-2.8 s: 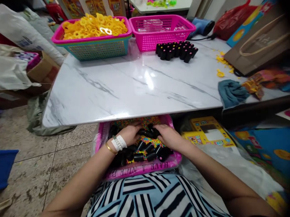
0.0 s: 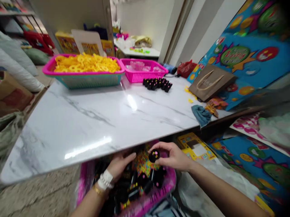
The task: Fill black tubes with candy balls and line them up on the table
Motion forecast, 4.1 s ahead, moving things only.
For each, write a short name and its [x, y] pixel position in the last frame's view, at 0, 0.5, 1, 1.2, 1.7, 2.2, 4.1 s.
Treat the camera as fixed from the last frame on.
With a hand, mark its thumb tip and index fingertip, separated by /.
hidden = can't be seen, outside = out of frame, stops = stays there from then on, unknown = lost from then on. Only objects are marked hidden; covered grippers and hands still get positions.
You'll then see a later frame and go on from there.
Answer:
black tube: [154, 156] [163, 92] [159, 88] hidden hidden hidden hidden
black tube: hidden hidden hidden [127, 163] [144, 160] [144, 160] [166, 90]
right hand: [156, 164]/[151, 153] [162, 96]/[164, 95] [160, 92]/[159, 92] [153, 113]/[152, 114] [147, 162]/[142, 154] [146, 165]/[139, 161] [172, 89]/[172, 91]

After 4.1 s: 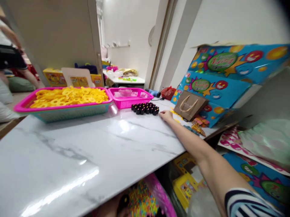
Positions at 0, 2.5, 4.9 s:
black tube: hidden [129, 189] [152, 113]
right hand: [160, 110]/[161, 112] [163, 108]/[164, 109] [155, 116]/[155, 118]

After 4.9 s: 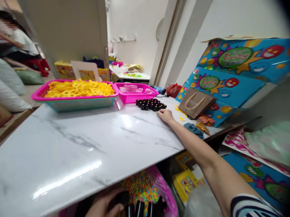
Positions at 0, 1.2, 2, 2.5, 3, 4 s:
black tube: hidden [143, 189] [148, 185] [157, 116] hidden hidden
black tube: hidden outside [128, 205] [126, 200] [125, 196] [125, 192]
right hand: [159, 112]/[159, 114] [146, 193]/[137, 187] [151, 195]/[146, 182] [156, 119]/[157, 117] [151, 124]/[154, 130] [152, 119]/[150, 117]

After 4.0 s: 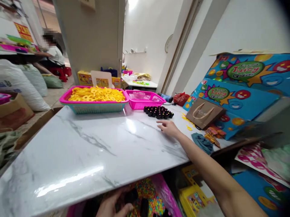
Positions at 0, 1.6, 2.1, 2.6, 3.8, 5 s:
black tube: [131, 196] [152, 196] [180, 122] [173, 118] hidden hidden
black tube: hidden hidden hidden [115, 205] [122, 216] [128, 209]
black tube: [145, 207] [145, 207] [145, 207] [145, 207] [145, 206] [151, 203]
left hand: [130, 202]/[131, 189] [119, 208]/[114, 196] unknown
right hand: [160, 125]/[158, 123] [153, 206]/[148, 192] [178, 125]/[179, 123] [177, 122]/[177, 123] [146, 213]/[139, 203] [156, 208]/[149, 196]

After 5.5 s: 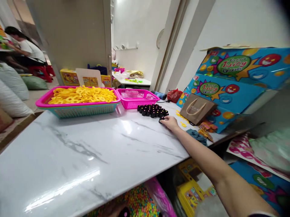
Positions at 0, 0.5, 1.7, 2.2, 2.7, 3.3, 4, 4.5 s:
black tube: outside [123, 215] [155, 198] [166, 123] [159, 119] hidden hidden hidden
right hand: [161, 121]/[163, 120] [157, 141]/[161, 144] [159, 207]/[153, 187] [164, 124]/[167, 123] [160, 123]/[163, 125] outside outside outside/[129, 197]

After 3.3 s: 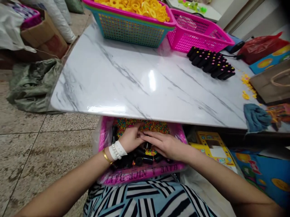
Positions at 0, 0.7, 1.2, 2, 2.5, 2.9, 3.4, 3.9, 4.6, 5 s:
black tube: [142, 134] [152, 137] [161, 140] [161, 146] [215, 82] [215, 69] hidden hidden hidden hidden
black tube: hidden hidden hidden [132, 131] [137, 132] [142, 133] [150, 135] [149, 138] [153, 137] [154, 136]
left hand: [146, 138]/[146, 127] [123, 131]/[123, 129] [139, 132]/[142, 125] [134, 133]/[136, 125] unknown
right hand: [155, 146]/[142, 137] [152, 143]/[144, 140] [163, 144]/[162, 122] [163, 150]/[158, 141] [213, 85]/[219, 81] [212, 75]/[216, 73] [154, 143]/[152, 132] [148, 142]/[148, 133] [153, 130]/[145, 129] [157, 139]/[151, 131]

